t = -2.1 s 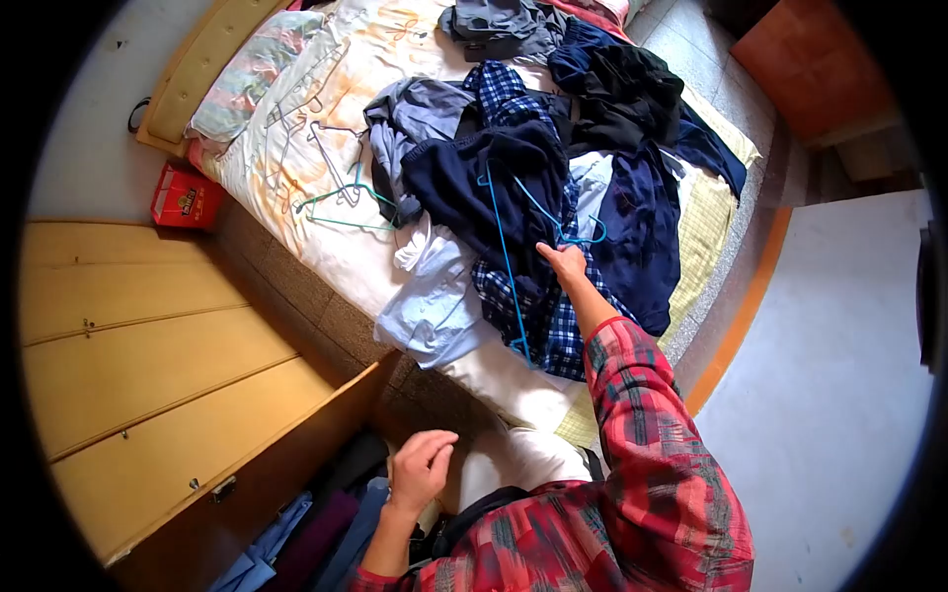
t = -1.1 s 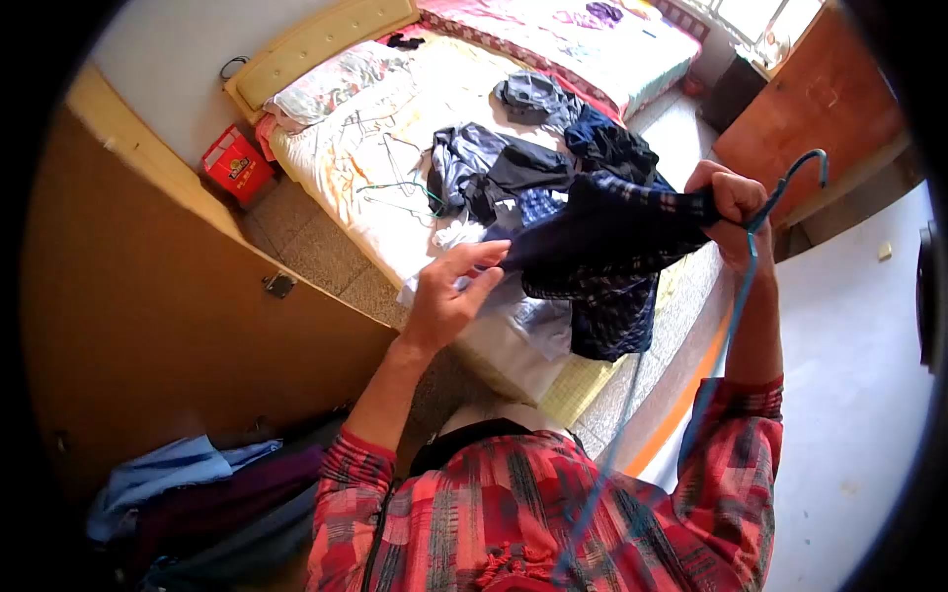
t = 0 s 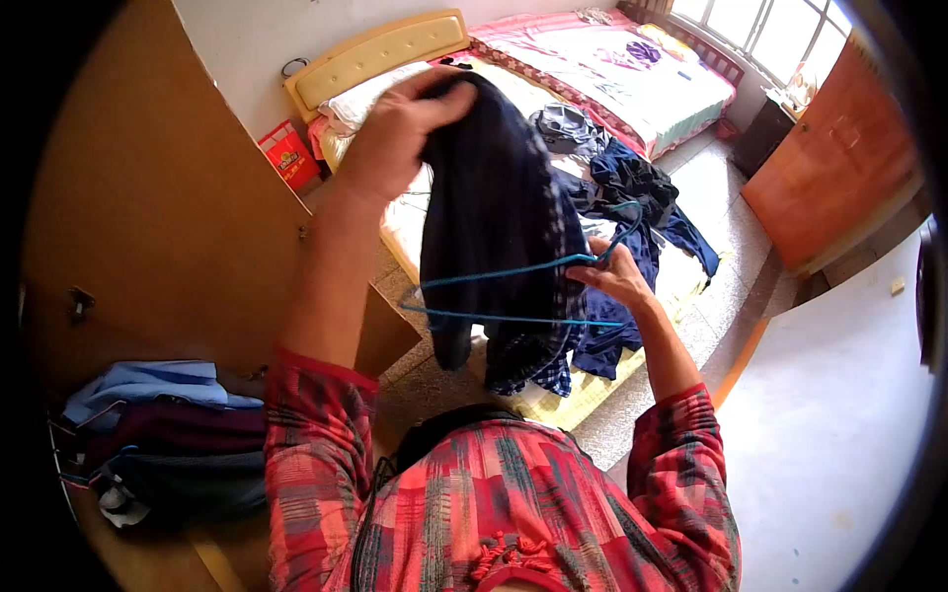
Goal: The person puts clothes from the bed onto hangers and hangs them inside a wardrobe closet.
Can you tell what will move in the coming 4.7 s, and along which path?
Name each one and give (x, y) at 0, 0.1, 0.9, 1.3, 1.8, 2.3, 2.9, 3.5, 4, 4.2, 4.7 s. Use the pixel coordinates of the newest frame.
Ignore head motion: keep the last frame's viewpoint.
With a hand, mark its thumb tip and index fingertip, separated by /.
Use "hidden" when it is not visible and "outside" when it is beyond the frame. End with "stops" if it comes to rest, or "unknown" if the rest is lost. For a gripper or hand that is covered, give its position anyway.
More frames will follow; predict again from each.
blue plaid shirt with navy lining: (501, 237) (510, 234) (540, 232) (584, 250) (497, 287) (530, 276) (508, 282) (477, 318) (517, 261) (509, 254) (473, 251)
blue hanger: (533, 289) (558, 271) (652, 194) (638, 148) (664, 191) (628, 259) (535, 235) (526, 266) (458, 273) (444, 247) (392, 193)
left hand: (464, 88)/(478, 78) (420, 92)/(432, 82) (406, 186)/(427, 175) (479, 269)/(537, 228) (440, 250)/(461, 224) (497, 260)/(506, 238) (473, 233)/(464, 240) (440, 266)/(437, 264) (393, 273)/(388, 262) (383, 247)/(377, 232) (363, 234)/(351, 223)
right hand: (579, 265)/(588, 260) (619, 236)/(627, 241) (677, 147)/(670, 150) (652, 101)/(642, 108) (693, 205)/(679, 203) (615, 246)/(617, 246) (626, 283)/(630, 278) (527, 275)/(527, 271) (603, 176)/(607, 174) (602, 174)/(604, 173) (515, 341)/(494, 322)

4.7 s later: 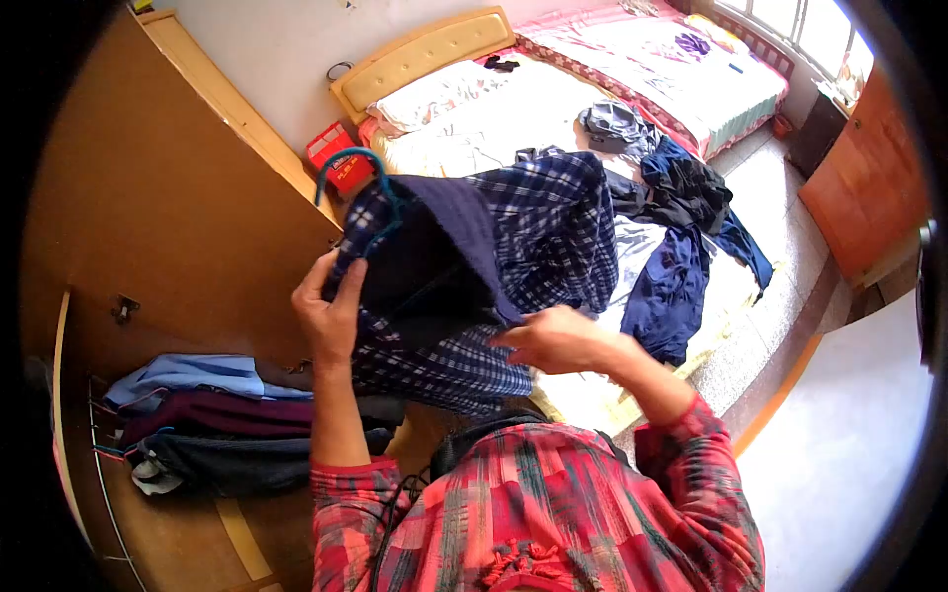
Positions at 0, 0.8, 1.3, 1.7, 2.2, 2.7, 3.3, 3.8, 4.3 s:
blue plaid shirt with navy lining: (474, 274) (459, 245) (457, 243) (502, 285) (520, 232) (564, 249) (571, 252) (573, 233) (545, 240)
blue hanger: (388, 219) (500, 142) (503, 184) (522, 209) (660, 141) (713, 162) (728, 161) (708, 145) (720, 158)
left hand: (359, 261)/(350, 249) (399, 270)/(352, 242) (301, 183)/(306, 157) (462, 370)/(454, 332) (404, 266)/(384, 251) (384, 177)/(424, 194) (452, 267)/(389, 191) (446, 206)/(408, 180) (362, 164)/(361, 176)
right hand: (520, 364)/(501, 342) (558, 186)/(576, 198) (573, 200)/(597, 206) (581, 230)/(588, 226) (658, 213)/(649, 200) (731, 210)/(716, 195) (704, 220)/(693, 203) (693, 215)/(676, 200) (706, 221)/(691, 210)

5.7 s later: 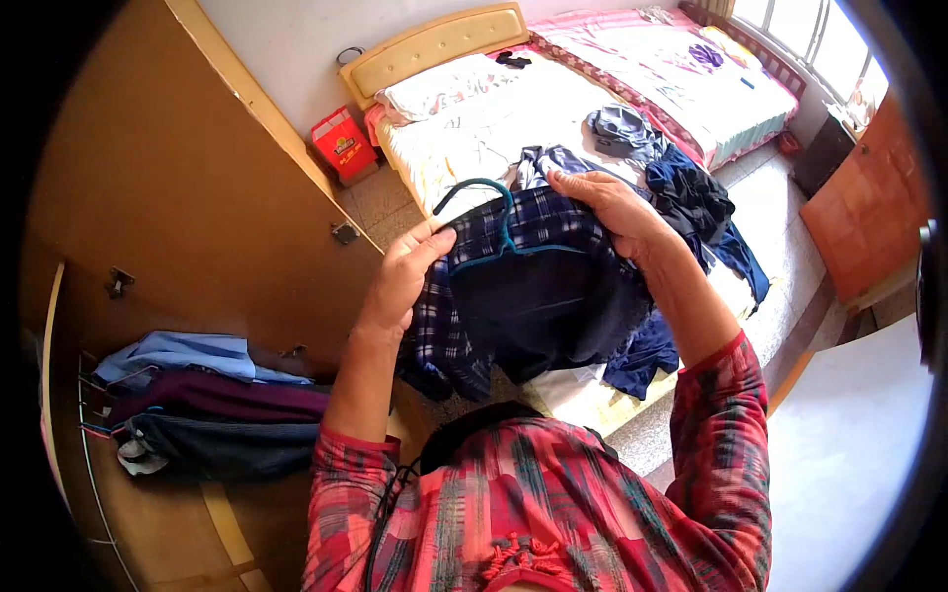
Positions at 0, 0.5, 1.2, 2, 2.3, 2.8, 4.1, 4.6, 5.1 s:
blue plaid shirt with navy lining: (518, 289) (508, 309) (496, 301) (405, 357) (345, 401) (313, 418) (216, 429) (219, 432) (219, 441)
blue hanger: (508, 244) (507, 241) (467, 228) (242, 370) (185, 419) (171, 483) (97, 439) stops
left hand: (452, 233)/(467, 228) (431, 244)/(451, 224) (380, 313)/(407, 229) (225, 459)/(212, 414) (187, 440)/(167, 428) (200, 469)/(186, 474) (150, 465)/(138, 467) (141, 481)/(137, 479) (151, 460)/(146, 462)
right hand: (547, 192)/(538, 208) (600, 230)/(599, 221) (594, 299)/(598, 300) (377, 314)/(396, 309) (273, 385)/(299, 387) (231, 452)/(243, 444) (132, 426)/(135, 419) (148, 430)/(143, 414) (166, 434)/(149, 418)

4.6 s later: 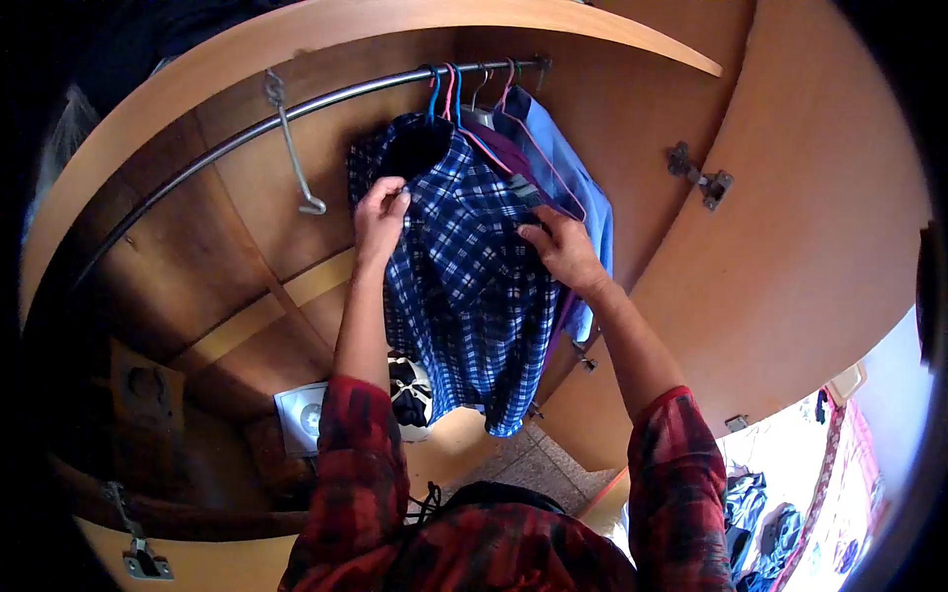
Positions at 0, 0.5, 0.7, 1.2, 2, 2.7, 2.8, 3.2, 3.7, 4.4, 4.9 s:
blue plaid shirt with navy lining: (467, 274) (451, 270) (545, 417) stops
purple hanger: hidden hidden hidden hidden (758, 456) (762, 452) (763, 461) (750, 517) (681, 548) (727, 567) (710, 564)
left hand: (407, 193)/(405, 183) (435, 203)/(428, 193) (446, 232)/(428, 215) (656, 477)/(660, 481) (670, 518)/(668, 518) (662, 510)/(659, 508) (666, 511)/(664, 509) (684, 516)/(685, 515) (698, 542)/(711, 537) (683, 560)/(685, 563) (676, 554)/(675, 553)
right hand: (520, 232)/(529, 214) (524, 267)/(536, 232) (579, 326)/(585, 296) (620, 548)/(621, 549) (719, 496)/(718, 492) (733, 463)/(734, 461) (739, 464)/(740, 460) (715, 523)/(713, 520) outside (675, 569)/(675, 564) outside

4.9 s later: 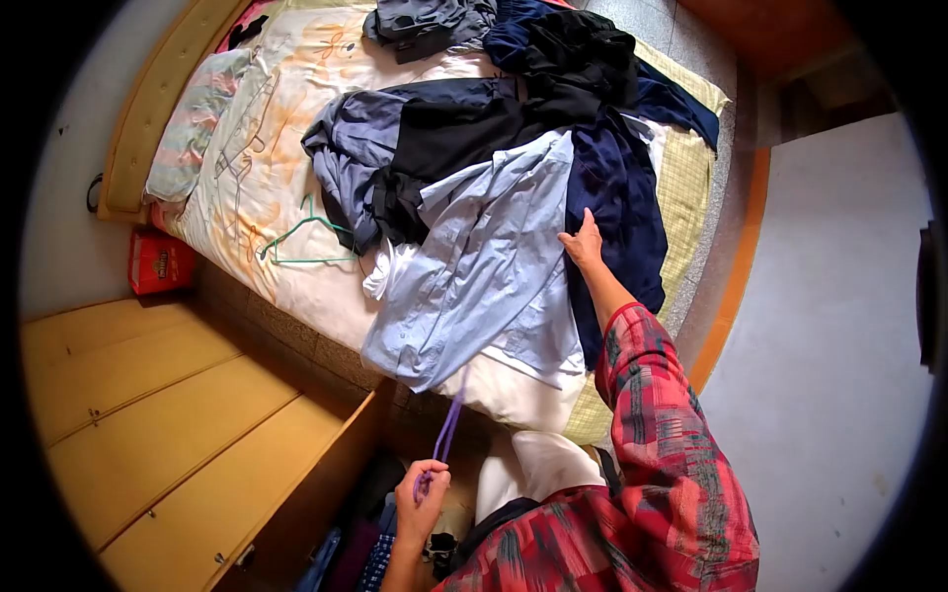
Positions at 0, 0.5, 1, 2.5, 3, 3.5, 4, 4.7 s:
purple hanger: (444, 437) (432, 432) (436, 467) outside hidden hidden hidden outside
plain navy shirt: (619, 222) (617, 225) (593, 266) (515, 438) (514, 588) outside outside outside
left hand: (443, 474)/(442, 468) (446, 475)/(446, 471) (445, 492)/(444, 485) (360, 580)/(352, 575) outside outside outside/(445, 590) outside
right hand: (562, 230)/(590, 206) (566, 245)/(591, 230) (609, 312)/(580, 294) (530, 471)/(492, 474) outside outside unknown

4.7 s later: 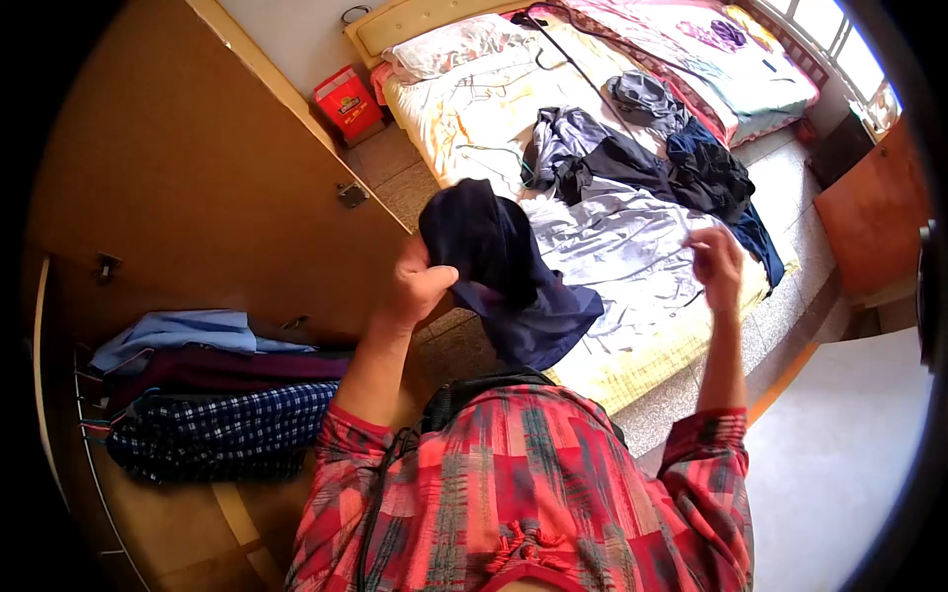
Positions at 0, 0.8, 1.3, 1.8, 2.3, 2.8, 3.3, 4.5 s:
purple hanger: (600, 104) (527, 251) (541, 211) (511, 244) (473, 230) (396, 239) (461, 256) (321, 251)
plain navy shirt: (504, 274) (539, 279) (498, 253) (520, 274) (462, 297) (475, 302) (505, 286) (427, 304)
left hand: (455, 276)/(467, 205) (489, 296)/(515, 232) (445, 230)/(455, 178) (497, 277)/(488, 239) (442, 209)/(458, 224) (375, 241)/(398, 233) (423, 258)/(434, 269) (322, 256)/(327, 255)
right hand: (715, 232)/(695, 235) (663, 251)/(672, 245) (669, 236)/(686, 238) (644, 231)/(644, 237) (502, 300)/(509, 265) (563, 222)/(548, 215) (594, 180)/(591, 173) (534, 197)/(510, 165)

